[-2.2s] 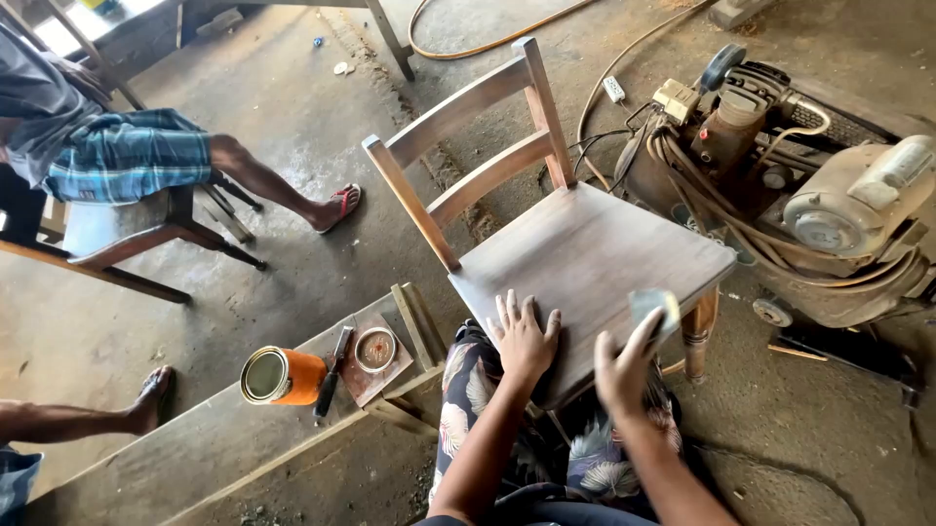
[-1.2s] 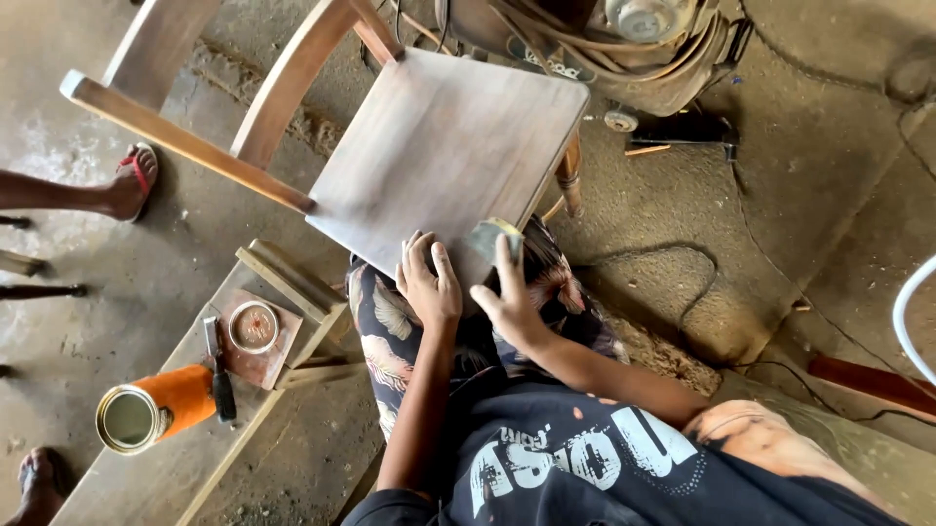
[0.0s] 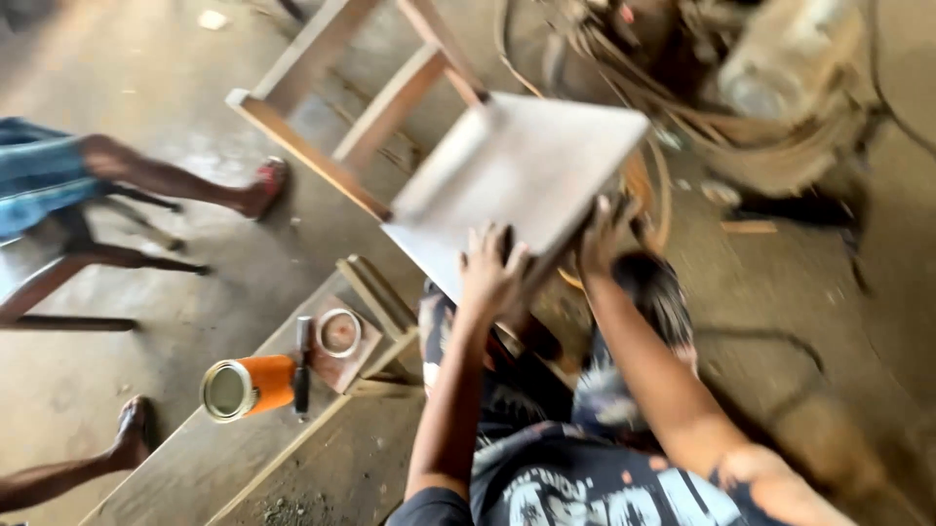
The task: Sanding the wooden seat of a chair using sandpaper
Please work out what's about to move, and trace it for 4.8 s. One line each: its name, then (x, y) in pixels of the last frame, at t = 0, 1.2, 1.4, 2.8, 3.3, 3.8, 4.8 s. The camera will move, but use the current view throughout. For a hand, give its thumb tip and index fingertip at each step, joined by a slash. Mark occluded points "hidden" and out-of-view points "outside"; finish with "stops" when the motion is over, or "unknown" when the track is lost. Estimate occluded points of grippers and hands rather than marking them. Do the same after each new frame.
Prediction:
wooden chair: (490, 168) (515, 184) stops
folded sandpaper pad: (622, 209) (585, 258) (574, 264) (593, 286) (622, 240) (615, 248) (551, 294)
left hand: (528, 246)/(508, 225) (553, 267)/(535, 245) (549, 268)/(534, 244) (603, 327)/(591, 267) (597, 271)/(593, 237) (609, 284)/(611, 233) (473, 246)/(436, 248)
right hand: (600, 199)/(624, 198) (595, 291)/(603, 242) (584, 286)/(588, 247) (627, 229)/(612, 205) (642, 169)/(623, 161) (612, 224)/(602, 205) (569, 311)/(547, 306)

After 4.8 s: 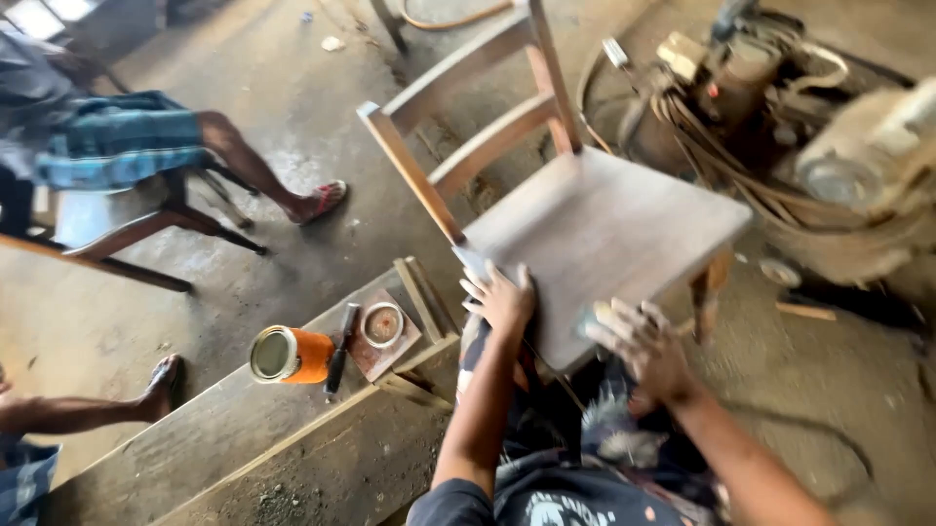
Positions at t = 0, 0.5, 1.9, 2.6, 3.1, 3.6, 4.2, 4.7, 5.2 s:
folded sandpaper pad: (597, 321) (668, 278) (610, 312) (658, 277) (665, 282) (593, 336) (679, 239) (559, 342) (593, 324)
left hand: (525, 266)/(489, 262) (523, 264)/(487, 264) (580, 303)/(556, 267) (611, 340)/(587, 293) (615, 343)/(595, 304) (581, 329)/(556, 285) (513, 355)/(476, 327) (519, 310)/(497, 290) (551, 266)/(532, 253)
right hand: (612, 341)/(590, 332) (634, 305)/(673, 274) (568, 364)/(599, 315) (667, 325)/(628, 279) (655, 320)/(650, 272) (594, 381)/(572, 337) (650, 255)/(649, 231) (563, 383)/(542, 358) (590, 365)/(573, 331)

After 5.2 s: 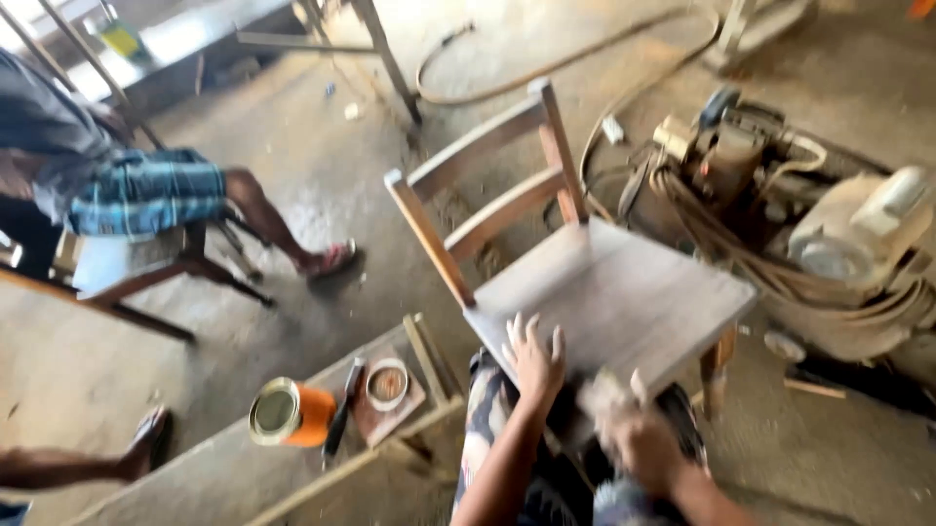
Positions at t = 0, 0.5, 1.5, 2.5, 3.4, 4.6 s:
folded sandpaper pad: (603, 392) (574, 420) (684, 331) (722, 311) (683, 378) (665, 368)
left hand: (559, 332)/(540, 318) (531, 333)/(504, 323) (530, 334)/(503, 324) (647, 363)/(649, 314) (615, 361)/(598, 336) (576, 346)/(542, 330)
right hand: (600, 434)/(582, 398) (587, 446)/(558, 424) (676, 336)/(665, 313) (725, 313)/(737, 291) (674, 370)/(705, 364) (669, 361)/(704, 353)

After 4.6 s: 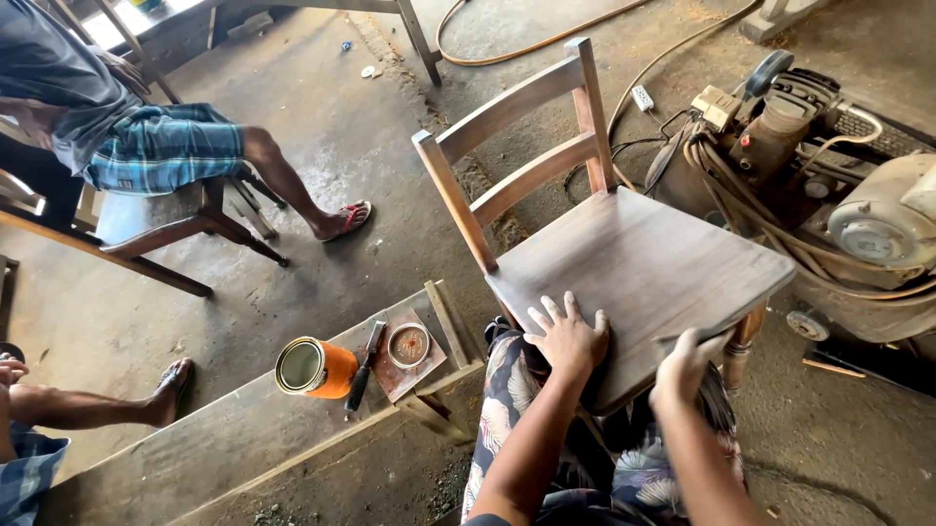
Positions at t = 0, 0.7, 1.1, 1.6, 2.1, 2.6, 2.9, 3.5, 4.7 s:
wooden chair: (614, 260) (608, 247) (591, 236) (591, 224) (588, 222) (582, 224) (585, 226) (594, 226) (592, 234)
folded sandpaper pad: (690, 339) (727, 303) (695, 305) (656, 307) (615, 309) hidden hidden hidden hidden
left hand: (602, 314)/(566, 296) (663, 343)/(645, 303) (625, 305)/(616, 282) (594, 276)/(590, 258) (595, 280)/(593, 260) (603, 286)/(598, 265) (607, 289)/(603, 268) (609, 291)/(600, 278) (608, 294)/(596, 281)
right hand: (696, 332)/(733, 326) (738, 291)/(752, 288) (580, 359)/(605, 339) (586, 313)/(617, 288) (569, 342)/(594, 314) (648, 275)/(679, 260) (648, 285)/(666, 259) (625, 341)/(650, 317) (615, 344)/(638, 313)

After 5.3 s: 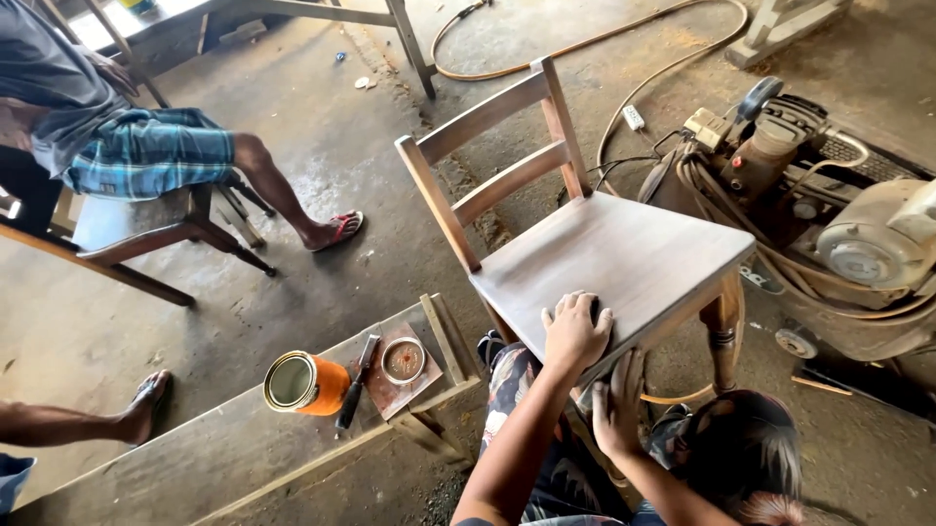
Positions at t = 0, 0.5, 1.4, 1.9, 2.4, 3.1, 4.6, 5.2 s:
folded sandpaper pad: hidden hidden (596, 398) (601, 397) (599, 403) (621, 394) hidden hidden
right hand: (598, 384)/(628, 353) (593, 381)/(622, 349) (589, 397)/(600, 377) (583, 403)/(604, 366) (583, 426)/(607, 363) (669, 394)/(631, 381) (583, 366)/(610, 354) (586, 378)/(605, 349)

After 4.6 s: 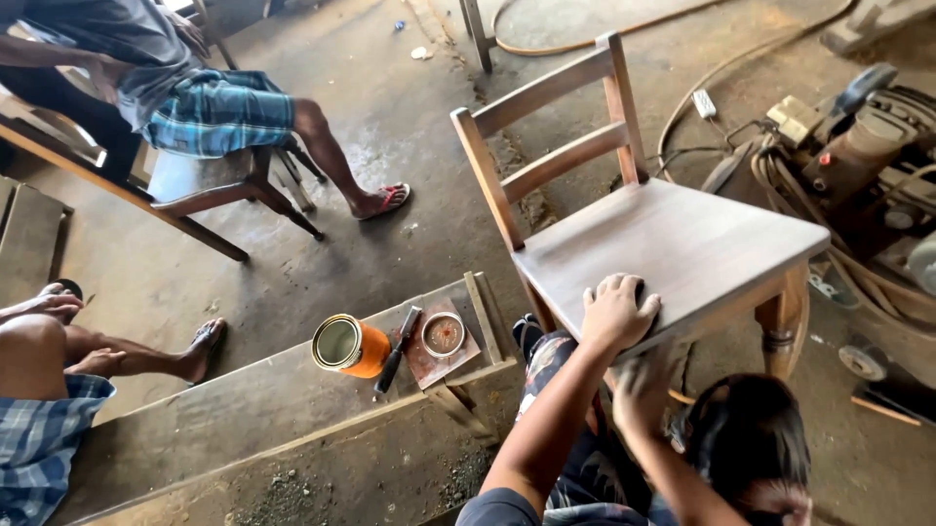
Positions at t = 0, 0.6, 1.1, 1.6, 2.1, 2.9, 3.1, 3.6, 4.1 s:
wooden chair: (643, 237) (655, 238) (651, 237) (649, 237) (646, 239) (659, 254) (659, 254) (655, 259) (681, 273)
folded sandpaper pad: hidden hidden hidden hidden hidden (660, 352) (646, 300) (612, 306) (552, 308)
left hand: (657, 297)/(640, 282) (658, 298)/(642, 286) (657, 297)/(641, 286) (656, 295)/(638, 281) (660, 304)/(642, 293) (640, 297)/(667, 298) (619, 289)/(648, 304) (612, 308)/(620, 299) (556, 326)/(548, 288)
right hand: (621, 359)/(651, 351) (625, 371)/(648, 345) (629, 368)/(662, 345) (744, 282)/(779, 265) (747, 298)/(782, 284) (662, 359)/(679, 331) (639, 308)/(649, 266) (758, 243)/(803, 240) (808, 275)/(847, 288)

